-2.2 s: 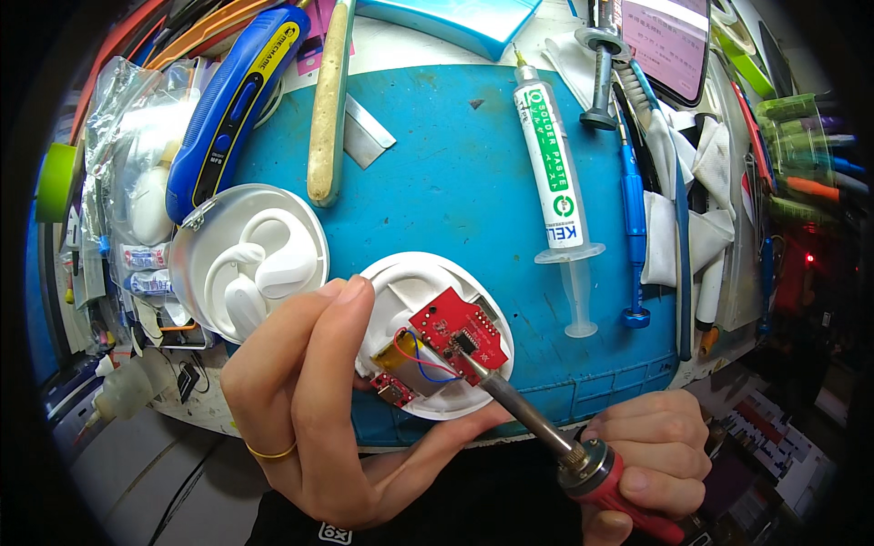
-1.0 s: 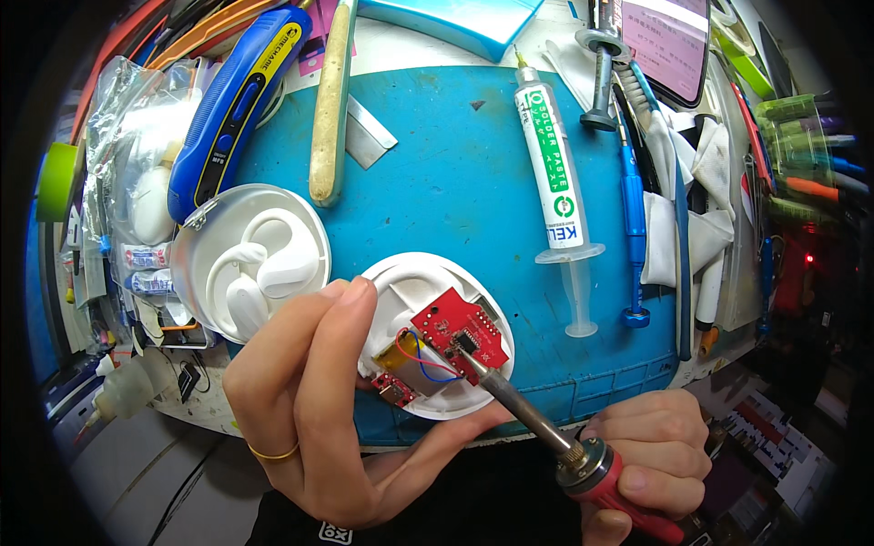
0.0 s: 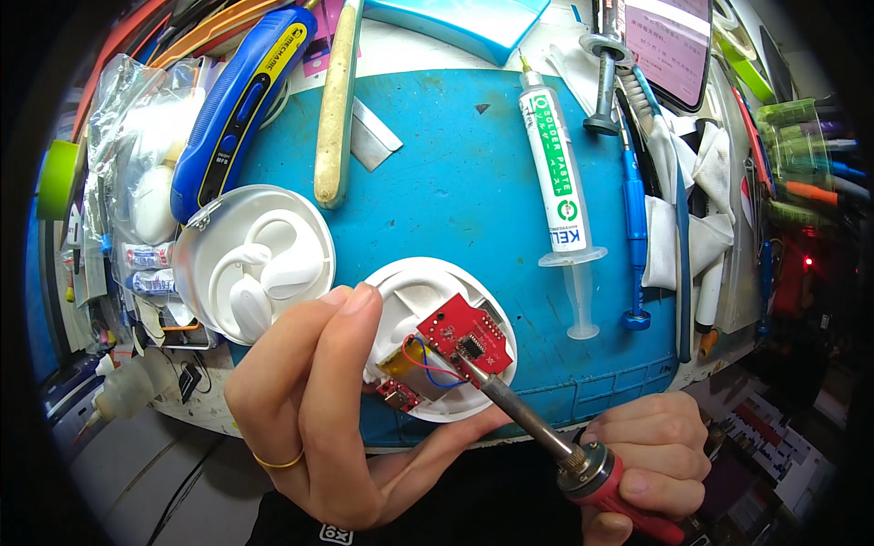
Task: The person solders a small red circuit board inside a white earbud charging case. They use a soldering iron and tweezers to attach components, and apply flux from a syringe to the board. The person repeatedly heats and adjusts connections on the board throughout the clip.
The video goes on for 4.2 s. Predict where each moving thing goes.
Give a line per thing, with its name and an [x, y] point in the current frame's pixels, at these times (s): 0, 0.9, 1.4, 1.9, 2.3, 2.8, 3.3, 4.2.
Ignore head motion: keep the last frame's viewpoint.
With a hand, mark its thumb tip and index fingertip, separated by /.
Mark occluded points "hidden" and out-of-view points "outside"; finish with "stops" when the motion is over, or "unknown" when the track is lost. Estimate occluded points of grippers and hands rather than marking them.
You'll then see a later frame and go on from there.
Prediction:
red-handled soldering iron: [575, 460] [577, 462] [578, 463] [587, 464] [634, 456] [604, 446] [626, 446] hidden
white charging case with red circuit board: [438, 340] [436, 343] [436, 344] [438, 343] [440, 331] [440, 326] [438, 325] [431, 307]
left hand: [496, 422]/[361, 293] [494, 422]/[356, 302] [498, 423]/[357, 303] [495, 422]/[358, 298] [491, 411]/[359, 282] [486, 404]/[361, 275] [484, 400]/[365, 270] [419, 375]/[376, 266]

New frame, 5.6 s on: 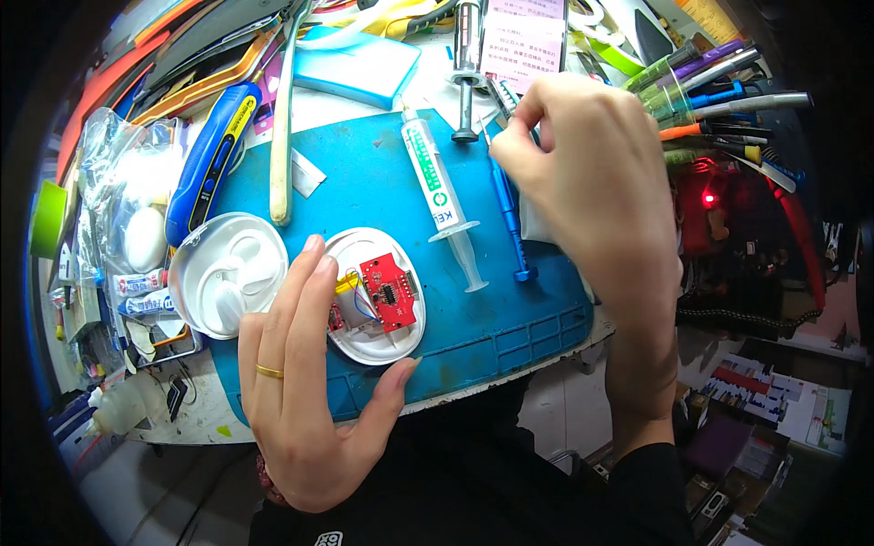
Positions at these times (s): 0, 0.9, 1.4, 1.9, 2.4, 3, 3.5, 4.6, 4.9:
black tweezers: hidden [558, 362] [532, 358] [534, 357] [531, 355] [529, 353] [531, 353] [540, 324] [540, 323]
left hand: [382, 359]/[327, 260] [388, 361]/[320, 255] [394, 377]/[314, 252] stops
right hand: [519, 125]/[532, 118] [527, 376]/[550, 333] [486, 373]/[515, 335] [486, 376]/[520, 332] [486, 379]/[514, 331] [485, 380]/[511, 331] [487, 373]/[517, 331] [514, 353]/[517, 302] [513, 353]/[514, 302]

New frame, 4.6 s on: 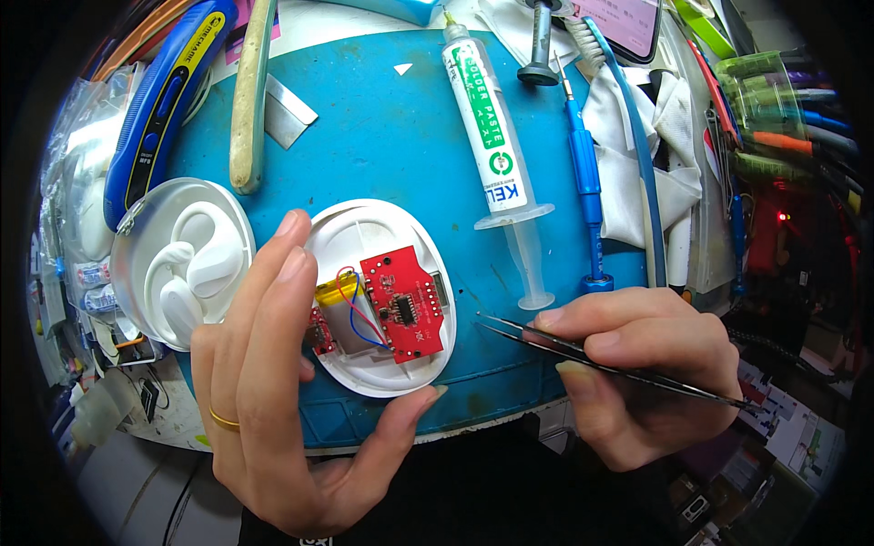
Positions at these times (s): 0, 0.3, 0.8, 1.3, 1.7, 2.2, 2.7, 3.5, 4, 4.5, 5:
black tweezers: [617, 366] [618, 365] [618, 363] [616, 363] [632, 355] [640, 357] [601, 400] [578, 397] [595, 388] [595, 381] [597, 369]
left hand: [389, 396]/[286, 238] [390, 392]/[288, 240] [389, 396]/[289, 240] [389, 396]/[289, 240] [418, 409]/[283, 250] [429, 420]/[299, 259] [428, 413]/[312, 260] [433, 413]/[312, 260] [423, 414]/[309, 267] [424, 411]/[309, 263] [428, 412]/[316, 263]
right hand: [562, 378]/[590, 329] [561, 377]/[588, 329] [567, 371]/[596, 329] [568, 369]/[592, 329] [580, 369]/[614, 330] [586, 390]/[629, 334] [560, 394]/[594, 365] [521, 408]/[531, 369] [547, 396]/[544, 363] [551, 387]/[542, 357] [538, 372]/[547, 340]

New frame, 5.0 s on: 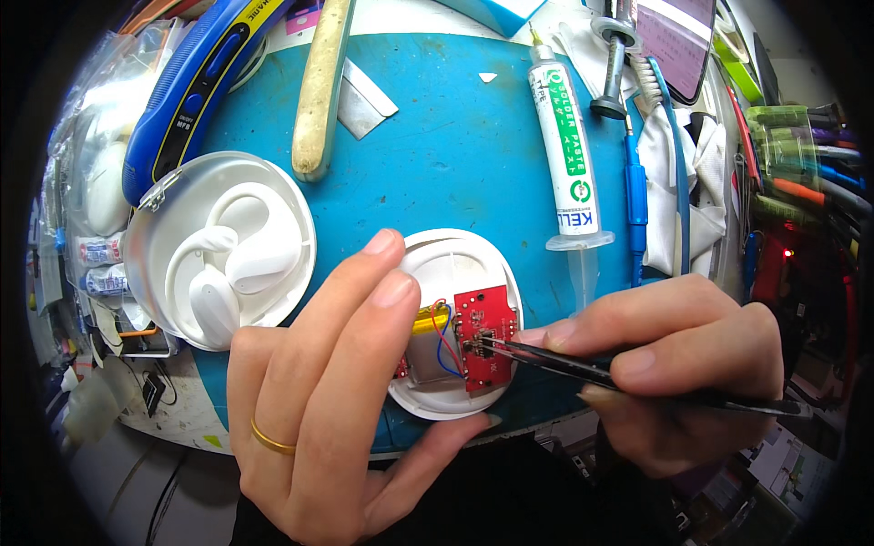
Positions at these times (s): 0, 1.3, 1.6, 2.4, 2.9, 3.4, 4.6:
red-handled soldering iron: hidden [857, 288] [857, 288] [820, 411] [691, 411] [672, 397] [627, 453]
black tweezers: [642, 384] [357, 544] [225, 471] [248, 485] [246, 506] [283, 520] [338, 486]
left hand: [459, 419]/[388, 267] outside/[346, 500] [240, 474]/[204, 438] [318, 440]/[247, 433] [312, 428]/[263, 420] [369, 455]/[291, 457] [408, 401]/[356, 413]
right hand: [581, 385]/[609, 358] [540, 501]/[563, 471] [776, 347]/[798, 323] [807, 437]/[813, 406] [655, 489]/[711, 414] [614, 472]/[693, 409] [622, 511]/[664, 468]

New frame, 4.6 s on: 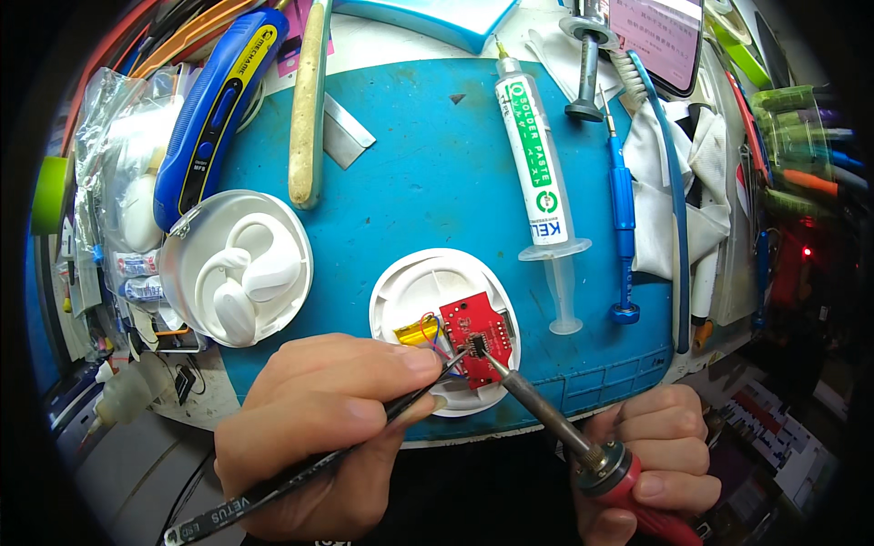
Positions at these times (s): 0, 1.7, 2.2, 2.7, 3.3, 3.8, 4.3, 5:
right hand: [599, 520]/[645, 481] [584, 521]/[631, 481] stops

